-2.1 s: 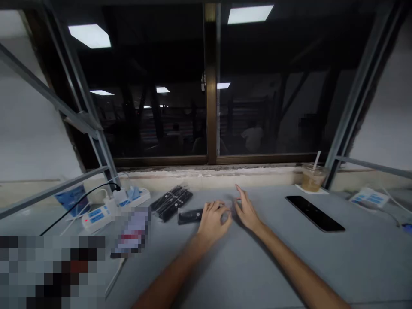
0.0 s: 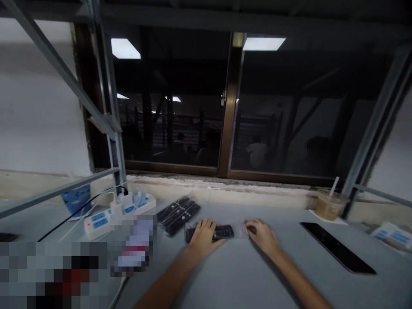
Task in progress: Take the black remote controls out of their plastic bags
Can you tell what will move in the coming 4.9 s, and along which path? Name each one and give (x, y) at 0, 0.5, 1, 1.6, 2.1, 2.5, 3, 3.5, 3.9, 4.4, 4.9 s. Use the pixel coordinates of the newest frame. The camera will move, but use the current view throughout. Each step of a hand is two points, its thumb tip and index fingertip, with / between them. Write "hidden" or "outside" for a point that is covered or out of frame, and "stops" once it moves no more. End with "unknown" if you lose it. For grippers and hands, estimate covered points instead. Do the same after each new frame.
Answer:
black remote control: (212, 233) (211, 235) (212, 233) (210, 225) (216, 227) (222, 230) (237, 217) (229, 225) (223, 229) stops
clear plastic bag: (218, 232) (217, 234) (218, 232) (216, 224) (220, 227) (222, 230) (216, 219) (206, 198) (228, 226) (225, 228) (259, 213)
left hand: (224, 240)/(217, 230) (225, 240)/(218, 231) (225, 238)/(218, 229) (218, 232)/(210, 224) (226, 237)/(217, 224) (227, 238)/(220, 225) (207, 221)/(204, 215) (195, 208)/(194, 206) (220, 232)/(220, 224) (210, 218)/(209, 212) (192, 218)/(188, 209)
right hand: (248, 229)/(244, 230) (245, 221)/(243, 229) (244, 223)/(244, 223) (245, 220)/(239, 221) (245, 221)/(240, 227) (241, 226)/(239, 231) (256, 214)/(254, 215) (249, 222)/(247, 223) (254, 215)/(248, 214) (241, 227)/(235, 226) (271, 218)/(264, 215)

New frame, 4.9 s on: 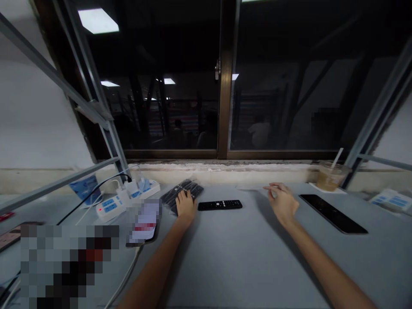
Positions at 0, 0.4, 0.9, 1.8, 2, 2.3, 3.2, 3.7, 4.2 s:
black remote control: (189, 196) (189, 196) (190, 196) (215, 196) (218, 197) (217, 197) (217, 204) (219, 204) (226, 195)
clear plastic bag: (257, 189) (255, 193) (255, 193) (269, 199) stops
clear plastic bag: (191, 194) (192, 195) (194, 194) (224, 195) (228, 197) (228, 196) (224, 205) (223, 205) (221, 197)
left hand: (194, 198)/(190, 191) (194, 198)/(189, 193) (195, 198)/(191, 191) (215, 199)/(217, 193) (218, 202)/(219, 196) (218, 204)/(218, 197) (219, 210)/(217, 198) (217, 212)/(220, 199) (207, 202)/(209, 191)
right hand: (270, 193)/(263, 190) (268, 203)/(259, 193) (273, 206)/(260, 199) (247, 193)/(243, 190) (248, 192)/(243, 187) (248, 192)/(243, 193) (241, 201)/(236, 203) (238, 205)/(236, 206) (247, 192)/(244, 192)

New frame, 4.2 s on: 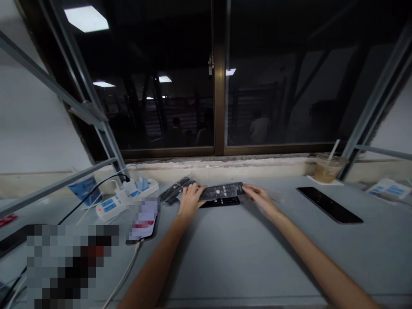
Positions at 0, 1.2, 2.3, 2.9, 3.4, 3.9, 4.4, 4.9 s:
black remote control: (223, 191) (217, 211) (221, 211) stops
clear plastic bag: (214, 192) (213, 188) (224, 193) (229, 187) (251, 167) (249, 184) (261, 170) (240, 187)
left hand: (204, 198)/(206, 187) (202, 197)/(201, 199) (219, 203)/(220, 197) (207, 193)/(211, 189) (223, 204)/(221, 188) (229, 216)/(222, 196) (228, 215)/(222, 196) (199, 190)/(197, 181)
right hand: (244, 187)/(241, 187) (235, 202)/(234, 203) (230, 204)/(226, 198) (247, 191)/(237, 188) (267, 180)/(264, 172) (259, 191)/(256, 186) (279, 179)/(275, 169) (253, 196)/(254, 191)

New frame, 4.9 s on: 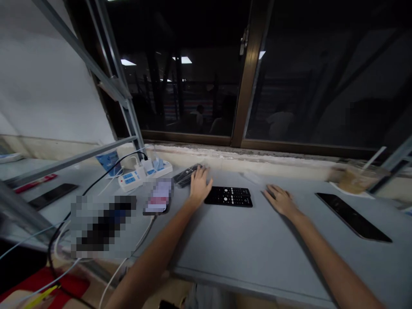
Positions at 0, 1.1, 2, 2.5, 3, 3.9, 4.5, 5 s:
black remote control: (191, 179) (204, 173) (230, 189) (237, 183) (264, 197) (231, 212) stops
clear plastic bag: (257, 181) (271, 180) stops
clear plastic bag: (192, 178) (205, 171) (233, 189) (227, 182) (217, 162) (222, 167) (210, 175) (209, 173)
left hand: (211, 177)/(210, 169) (207, 177)/(202, 170) (231, 196)/(231, 183) (224, 188)/(224, 175) (208, 174)/(208, 177) (214, 178)/(209, 181) (211, 187)/(207, 186) (209, 183)/(205, 182)
right hand: (265, 193)/(266, 187) (268, 188)/(268, 181) (253, 188)/(248, 188) (259, 184)/(254, 183) (280, 177)/(275, 180) (252, 208)/(254, 212) (250, 210)/(259, 219) (250, 208)/(259, 220)

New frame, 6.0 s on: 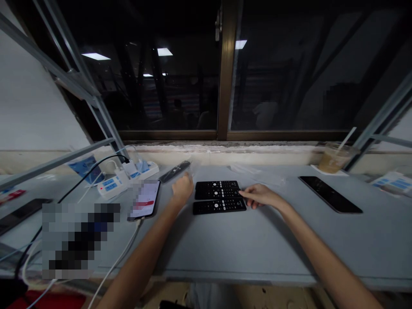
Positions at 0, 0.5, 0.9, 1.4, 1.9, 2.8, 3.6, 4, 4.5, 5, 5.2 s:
clear plastic bag: (194, 167) (193, 167) (194, 165) (196, 164) (227, 170) (252, 162) (248, 169) (247, 170) (246, 169) (243, 168) (243, 168)
clear plastic bag: (177, 169) (177, 169) (177, 169) (177, 169) (177, 169) (177, 169) (177, 169) (179, 168) (185, 168) stops
left hand: (190, 178)/(188, 178) (190, 179)/(190, 180) (192, 175)/(187, 173) (193, 175)/(188, 172) (211, 181)/(209, 172) (201, 177)/(198, 169) (184, 178)/(180, 171) (183, 177)/(176, 168) (184, 177)/(179, 172) stops
right hand: (238, 192)/(245, 202) (238, 193)/(244, 200) (229, 210)/(225, 203) (227, 212)/(225, 208) (230, 192)/(226, 181) (267, 167)/(259, 162) (267, 172)/(262, 171) (262, 182)/(258, 180) (263, 182)/(260, 176) (261, 178)/(256, 177) (259, 182)/(254, 180)

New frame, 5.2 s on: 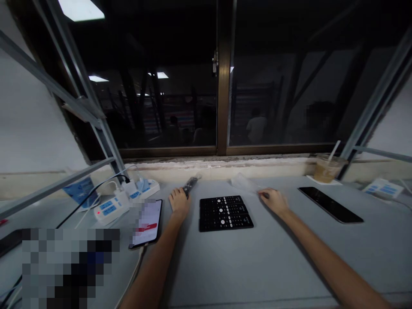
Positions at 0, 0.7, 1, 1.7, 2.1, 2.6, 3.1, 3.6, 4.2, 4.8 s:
black remote control: (186, 190) (212, 194) (216, 197) (221, 201) (223, 201) (224, 200) (241, 188) (240, 216) (232, 235) (234, 238)
clear plastic bag: (189, 186) (217, 192) (222, 196) (225, 200) (222, 201) (222, 200) (214, 191) (198, 176) (201, 178) (203, 177)
left hand: (187, 194)/(183, 192) (205, 199)/(205, 192) (208, 202)/(208, 196) (211, 205)/(211, 197) (216, 207)/(214, 198) (215, 204)/(214, 196) (199, 190)/(196, 194) (192, 190)/(191, 197) (193, 191)/(192, 199) (195, 191)/(195, 198)
right hand: (263, 195)/(257, 194) (250, 188)/(249, 189) (248, 191)/(246, 193) (243, 196)/(242, 197) (241, 197)/(240, 199) (240, 200)/(237, 199) (259, 182)/(255, 183) (248, 190)/(242, 191) (250, 224)/(252, 226) (254, 234)/(259, 234)

